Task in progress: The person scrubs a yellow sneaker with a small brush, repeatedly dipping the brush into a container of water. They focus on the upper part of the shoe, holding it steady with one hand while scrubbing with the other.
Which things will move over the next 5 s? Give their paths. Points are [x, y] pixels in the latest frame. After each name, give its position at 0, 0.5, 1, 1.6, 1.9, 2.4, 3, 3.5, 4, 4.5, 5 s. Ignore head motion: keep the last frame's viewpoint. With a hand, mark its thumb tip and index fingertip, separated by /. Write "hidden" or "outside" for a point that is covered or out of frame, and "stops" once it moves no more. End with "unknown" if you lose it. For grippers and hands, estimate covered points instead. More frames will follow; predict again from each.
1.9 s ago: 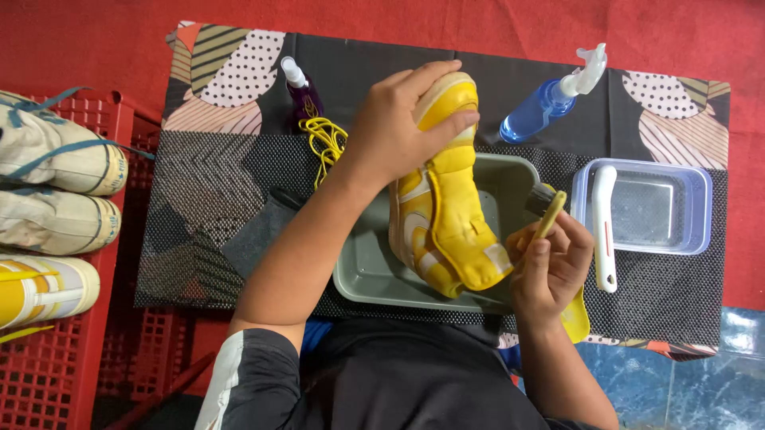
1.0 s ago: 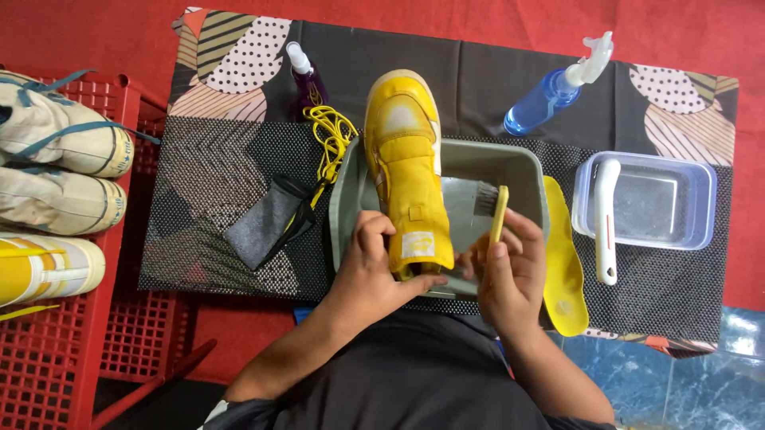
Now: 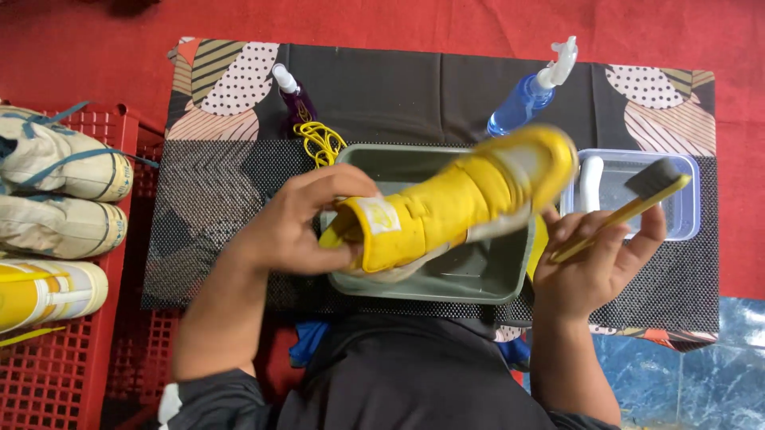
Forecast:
yellow and white unlaced sneaker: [452, 203] [462, 249] [465, 246] [445, 256] [426, 261] [425, 266] stops
small yellow brush: [624, 215] [622, 278] [600, 282] [547, 283] [491, 296] [511, 234] [454, 254] [463, 250] [462, 257] [454, 272] [462, 242]
left hand: [362, 245]/[370, 191] [393, 206]/[424, 190] [415, 190]/[457, 167] [431, 177]/[441, 158] [433, 170]/[446, 164] [443, 175]/[435, 181] [433, 166]/[424, 178] [435, 164]/[430, 174] [434, 165]/[433, 174] [444, 170]/[447, 180] [442, 180]/[437, 184]
right hand: [627, 228]/[645, 211] [632, 298]/[640, 271] [606, 299]/[611, 279] [553, 302]/[559, 273] [508, 313]/[503, 278] [512, 256]/[519, 227] [470, 267]/[459, 250] [477, 258]/[467, 244] [474, 263]/[464, 249] [471, 279]/[464, 265] [476, 253]/[471, 236]

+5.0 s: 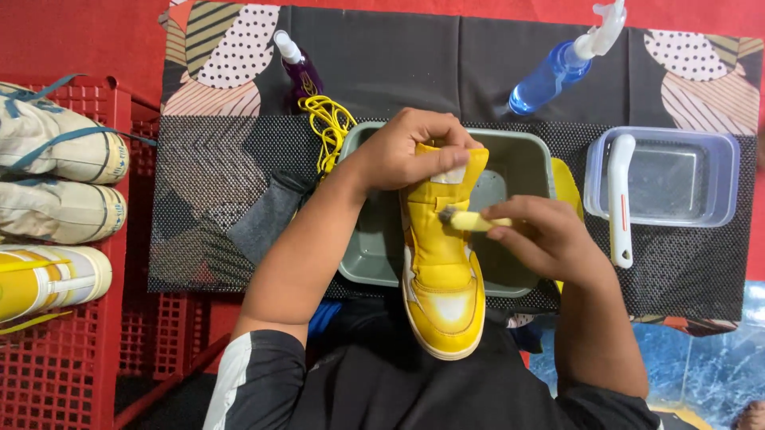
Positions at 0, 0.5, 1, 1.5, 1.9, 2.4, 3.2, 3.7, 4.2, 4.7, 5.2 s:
small yellow brush: [480, 222] [493, 223] [494, 223] [491, 233] [480, 259] [494, 230] [507, 228] [504, 227] [483, 241] [481, 220] [490, 234]
left hand: [463, 157]/[458, 161] [458, 167]/[445, 154] [467, 169]/[482, 158] [461, 165]/[457, 171] [464, 179]/[446, 169] [466, 181]/[431, 148] [457, 169]/[439, 149] [468, 159]/[488, 155] [483, 159]/[463, 163] [480, 152]/[465, 167] [481, 150]/[464, 169]
right hand: [495, 234]/[491, 216] [508, 234]/[507, 217] [509, 232]/[509, 217] [507, 241]/[505, 225] [501, 268]/[503, 261] [509, 240]/[508, 226] [520, 237]/[518, 221] [517, 234]/[518, 219] [501, 252]/[493, 234] [498, 229]/[495, 215] [513, 240]/[503, 231]

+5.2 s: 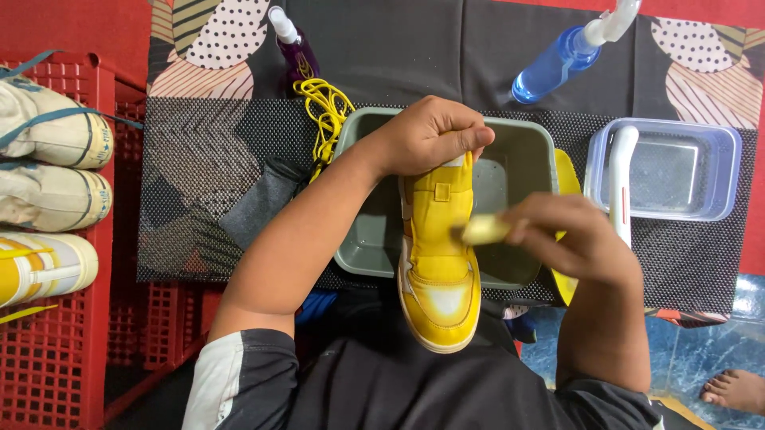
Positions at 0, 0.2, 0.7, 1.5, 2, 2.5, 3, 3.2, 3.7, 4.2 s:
small yellow brush: [495, 228] [475, 254] [475, 222] [487, 194] [484, 249] [489, 188] [484, 230] [486, 203] [477, 234] [497, 187]
right hand: [518, 234]/[508, 226] [494, 261]/[480, 246] [494, 231]/[496, 230] [502, 205]/[504, 197] [502, 253]/[496, 246] [504, 198]/[501, 187] [500, 234]/[500, 227] [501, 210]/[503, 204] [496, 238]/[496, 232] [512, 195]/[511, 188]

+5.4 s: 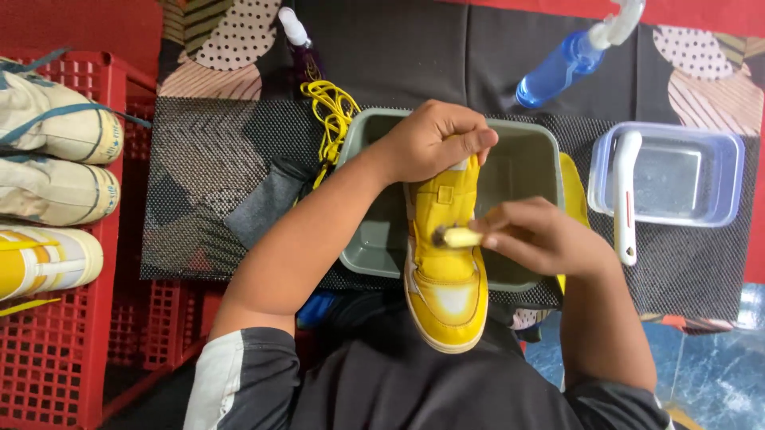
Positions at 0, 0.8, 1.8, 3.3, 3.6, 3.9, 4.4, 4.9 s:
small yellow brush: [471, 238] [499, 185] [631, 207] [656, 216] [672, 217] [652, 215] [650, 218] [660, 219]
left hand: [494, 136]/[477, 159] [487, 129]/[475, 157] [482, 133]/[474, 157] [474, 123]/[472, 155] stops
right hand: [489, 243]/[489, 238] [503, 190]/[517, 183] [627, 220]/[640, 197] [640, 239]/[662, 228] [657, 234]/[671, 230] [645, 235]/[659, 228] [647, 234]/[664, 226] [649, 236]/[667, 228]

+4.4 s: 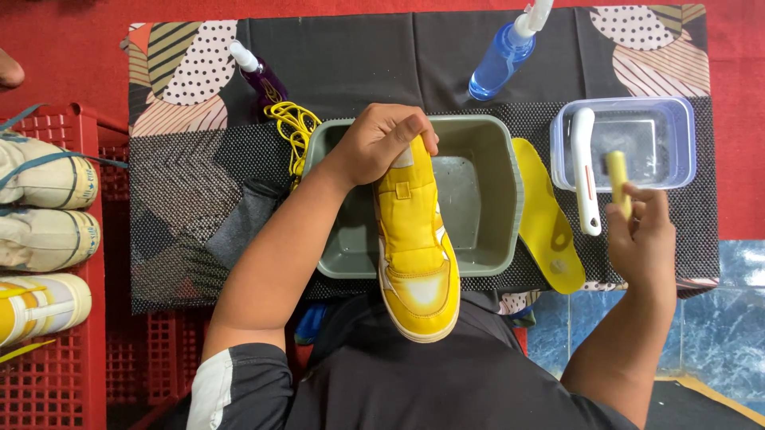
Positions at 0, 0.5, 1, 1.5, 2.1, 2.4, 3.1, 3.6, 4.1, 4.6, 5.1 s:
small yellow brush: [619, 186] [629, 185] [662, 166] [438, 212] [445, 203] [450, 209] [438, 218] [440, 211] [447, 201] [444, 221] [441, 234]
right hand: [619, 202]/[634, 192] [622, 204]/[638, 194] [644, 195]/[670, 177] [463, 218]/[455, 204] [460, 206]/[456, 194] [467, 207]/[462, 202] [450, 218]/[454, 217] [452, 211]/[450, 201] [457, 201]/[456, 190] [454, 219]/[460, 220] [454, 229]/[457, 228]

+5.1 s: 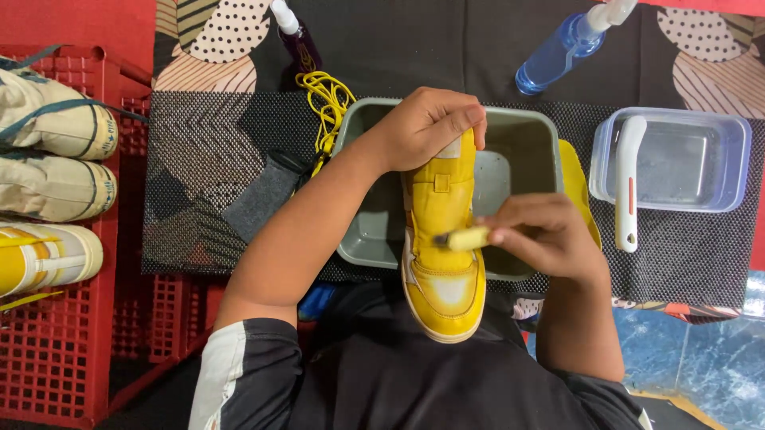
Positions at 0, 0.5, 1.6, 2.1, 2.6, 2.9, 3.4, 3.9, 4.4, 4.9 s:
left hand: [479, 114]/[473, 145] [482, 114]/[475, 145] [479, 111]/[473, 145] [480, 113]/[473, 146] [480, 113]/[473, 144] [483, 112]/[475, 145] [486, 111]/[470, 144] [491, 114]/[460, 139] stops
right hand: [493, 234]/[495, 233] [492, 235]/[497, 235] [493, 231]/[496, 230] [495, 227]/[497, 225] [490, 238]/[490, 230] [490, 224]/[493, 218] [490, 231]/[496, 229] [489, 241]/[490, 235] [491, 252]/[481, 235] [485, 250]/[479, 235]

